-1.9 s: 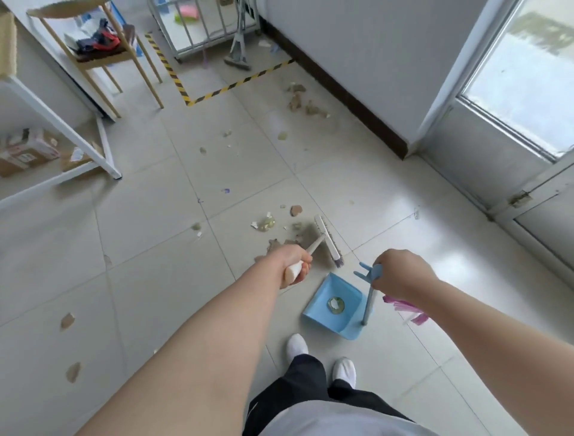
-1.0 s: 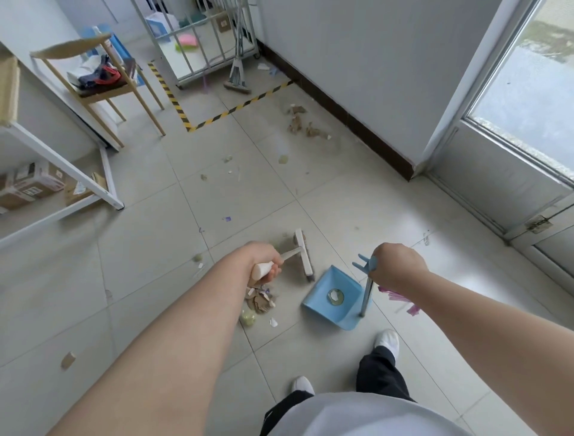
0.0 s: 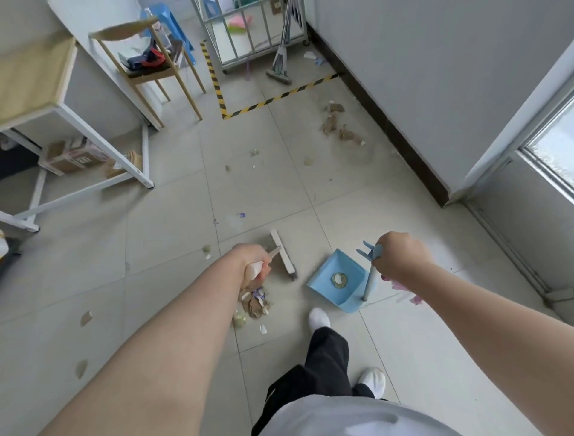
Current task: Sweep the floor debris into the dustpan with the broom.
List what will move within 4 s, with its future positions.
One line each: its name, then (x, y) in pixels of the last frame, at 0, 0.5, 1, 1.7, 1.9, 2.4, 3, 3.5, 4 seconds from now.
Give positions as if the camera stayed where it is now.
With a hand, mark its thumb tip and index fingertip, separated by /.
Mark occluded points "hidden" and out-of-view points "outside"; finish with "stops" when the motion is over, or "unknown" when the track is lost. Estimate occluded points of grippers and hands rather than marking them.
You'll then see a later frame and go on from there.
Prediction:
white broom: (279, 251) (320, 169) (263, 163) (373, 82) (387, 70) (366, 51) (337, 59) (325, 69) (355, 20)
blue long-handled dustpan: (342, 281) (342, 211) (332, 180) (383, 124) (394, 110) (372, 79) (373, 77) (382, 73) (375, 57)
clear tape roll: (339, 280) (340, 210) (330, 179) (381, 123) (392, 109) (370, 78) (371, 77) (380, 73) (373, 56)
pink plastic ribbon: (406, 291) (402, 220) (383, 179) (431, 122) (435, 112) (418, 81) (410, 66) (411, 60) (413, 48)
left hand: (266, 264)/(267, 266) (302, 189)/(303, 189) (261, 172)/(262, 168) (354, 103)/(354, 101) (370, 89)/(369, 88) (353, 66)/(352, 65) (327, 72)/(327, 75) (324, 79)/(325, 71) (348, 39)/(348, 36)
right hand: (387, 264)/(382, 264) (388, 196)/(381, 199) (368, 160)/(366, 162) (421, 107)/(417, 111) (428, 99)/(422, 102) (413, 69)/(406, 74) (395, 61)/(395, 56) (396, 57)/(393, 52) (397, 38)/(396, 40)

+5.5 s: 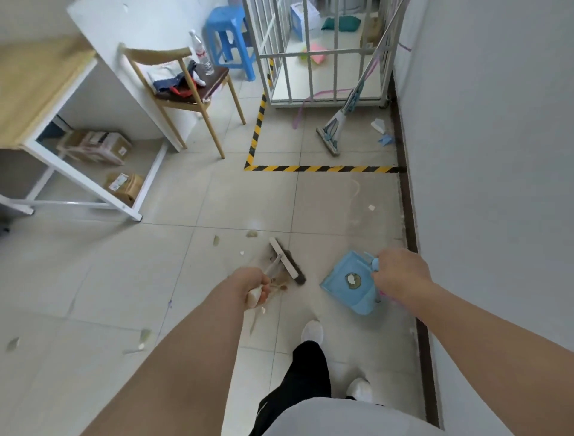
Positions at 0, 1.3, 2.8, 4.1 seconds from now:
white broom: (283, 259) (203, 204) (196, 263) (146, 188)
blue long-handled dustpan: (355, 283) (248, 222) (198, 195) (162, 171)
clear tape roll: (353, 280) (247, 221) (197, 196) (161, 172)
pink plastic ribbon: hidden (286, 210) hidden (172, 139)
left hand: (266, 285)/(268, 288) (191, 227)/(193, 227) (171, 268)/(164, 265) (136, 192)/(130, 197)
right hand: (383, 278)/(380, 276) (274, 196)/(269, 199) (177, 174)/(176, 176) (151, 149)/(151, 153)

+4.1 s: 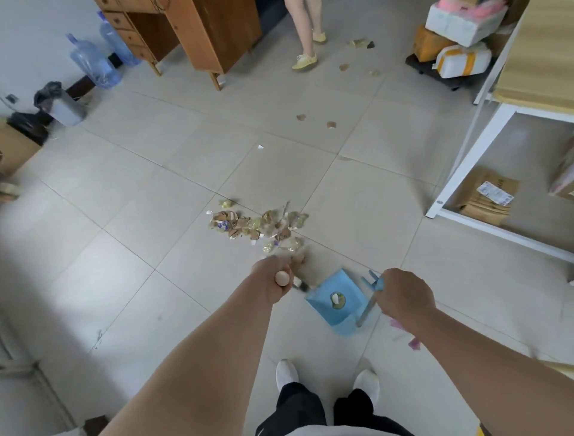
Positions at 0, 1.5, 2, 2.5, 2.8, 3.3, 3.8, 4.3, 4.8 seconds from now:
white broom: (294, 281) (257, 162) (264, 164) (291, 154) (296, 142) (200, 176) (160, 170) (206, 139) (187, 157)
blue long-handled dustpan: (340, 302) (316, 199) (329, 172) (357, 168) (356, 170) (274, 178) (220, 171) (233, 170) (232, 170)
clear tape roll: (337, 300) (314, 199) (328, 172) (356, 168) (354, 170) (271, 177) (218, 171) (230, 169) (231, 169)
pink plastic ribbon: (406, 334) (365, 188) (363, 159) (390, 147) (385, 146) (308, 154) (261, 159) (271, 166) (265, 166)
pile of cardboard and paper scraps: (257, 226) (249, 159) (282, 138) (298, 133) (298, 164) (255, 195) (255, 195) (256, 165) (237, 128)
left hand: (286, 270)/(286, 261) (277, 174)/(275, 169) (267, 173)/(267, 169) (318, 158)/(315, 152) (296, 152)/(293, 154) (208, 181)/(207, 177) (168, 178)/(171, 177) (205, 146)/(208, 143) (187, 164)/(188, 162)
right hand: (389, 293)/(384, 289) (345, 173)/(345, 173) (346, 151)/(342, 148) (374, 138)/(370, 135) (367, 138)/(363, 137) (290, 146)/(288, 145) (245, 149)/(246, 150) (256, 154)/(259, 153) (255, 154)/(253, 150)

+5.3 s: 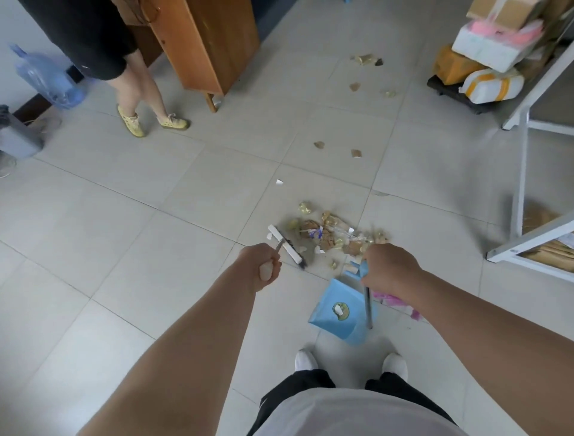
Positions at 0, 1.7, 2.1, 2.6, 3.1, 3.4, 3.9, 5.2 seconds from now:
white broom: (284, 245) (183, 155) (222, 119) (246, 81) (215, 42) (225, 32) (259, 8) outside
blue long-handled dustpan: (343, 312) (221, 178) (256, 131) (273, 93) (236, 73) (240, 58) (271, 29) outside
clear tape roll: (341, 311) (219, 177) (255, 130) (273, 92) (236, 73) (240, 57) (271, 28) outside
pink plastic ribbon: (396, 303) (269, 178) (291, 144) (273, 109) (259, 81) (264, 65) (289, 38) outside
left hand: (276, 260)/(277, 256) (180, 170)/(179, 166) (223, 132)/(222, 127) (236, 89)/(237, 88) (203, 50)/(201, 45) (217, 41)/(216, 38) (247, 16)/(249, 17) outside
right hand: (376, 280)/(375, 278) (254, 156)/(260, 153) (285, 121)/(290, 120) (292, 85)/(294, 82) (259, 63)/(261, 63) (266, 48)/(268, 48) (292, 27)/(291, 25) outside

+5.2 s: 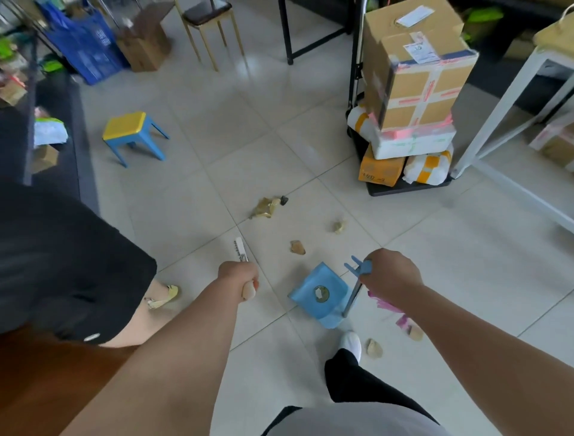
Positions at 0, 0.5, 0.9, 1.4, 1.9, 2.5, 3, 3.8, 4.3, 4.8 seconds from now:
white broom: (242, 255) (231, 205) (242, 186) (254, 166) (323, 198) (352, 244) (306, 251) (454, 368) (427, 384) outside
blue long-handled dustpan: (323, 295) (317, 241) (295, 224) (302, 221) (336, 253) (367, 322) (348, 312) outside outside outside
clear tape roll: (321, 293) (316, 240) (294, 223) (301, 219) (335, 250) (366, 319) (348, 310) outside outside outside
pink plastic ribbon: (390, 308) (365, 257) (347, 248) (348, 255) (387, 309) (421, 373) (424, 382) outside outside outside
left hand: (253, 281)/(254, 280) (240, 228)/(243, 226) unknown
right hand: (374, 280)/(371, 280) (352, 234)/(349, 234) (342, 223)/(336, 226) (346, 229)/(340, 229) (388, 276)/(380, 272) (415, 335)/(412, 328) (416, 331)/(413, 328) outside outside outside

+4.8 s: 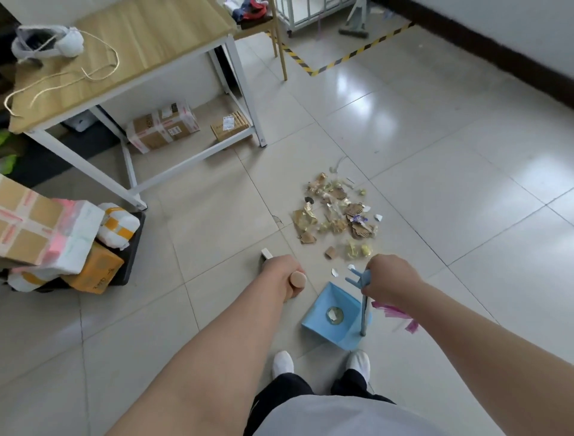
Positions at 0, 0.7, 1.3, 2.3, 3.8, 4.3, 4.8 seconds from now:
white broom: (270, 259) (332, 212) (320, 243) (271, 155) (275, 127) (304, 96) (317, 109)
blue long-handled dustpan: (336, 316) (318, 301) (283, 298) (284, 230) (315, 194) (315, 145) (319, 139)
clear tape roll: (335, 316) (318, 299) (283, 295) (283, 228) (315, 192) (315, 142) hidden
pink plastic ribbon: (396, 314) (362, 338) (331, 340) (316, 254) (347, 217) (340, 169) (343, 155)
pile of cardboard and paper scraps: (335, 216) (305, 191) (304, 187) (284, 162) (312, 143) (320, 118) (328, 118)
left hand: (298, 275)/(299, 270) (306, 231)/(311, 230) (292, 228)/(292, 232) (243, 155)/(247, 158) (270, 139)/(274, 137) (284, 112)/(285, 114) (288, 119)/(291, 120)
right hand: (371, 289)/(373, 286) (364, 304)/(366, 299) (337, 307)/(336, 305) (317, 229)/(320, 224) (352, 196)/(353, 196) (346, 153)/(344, 152) (350, 139)/(349, 138)

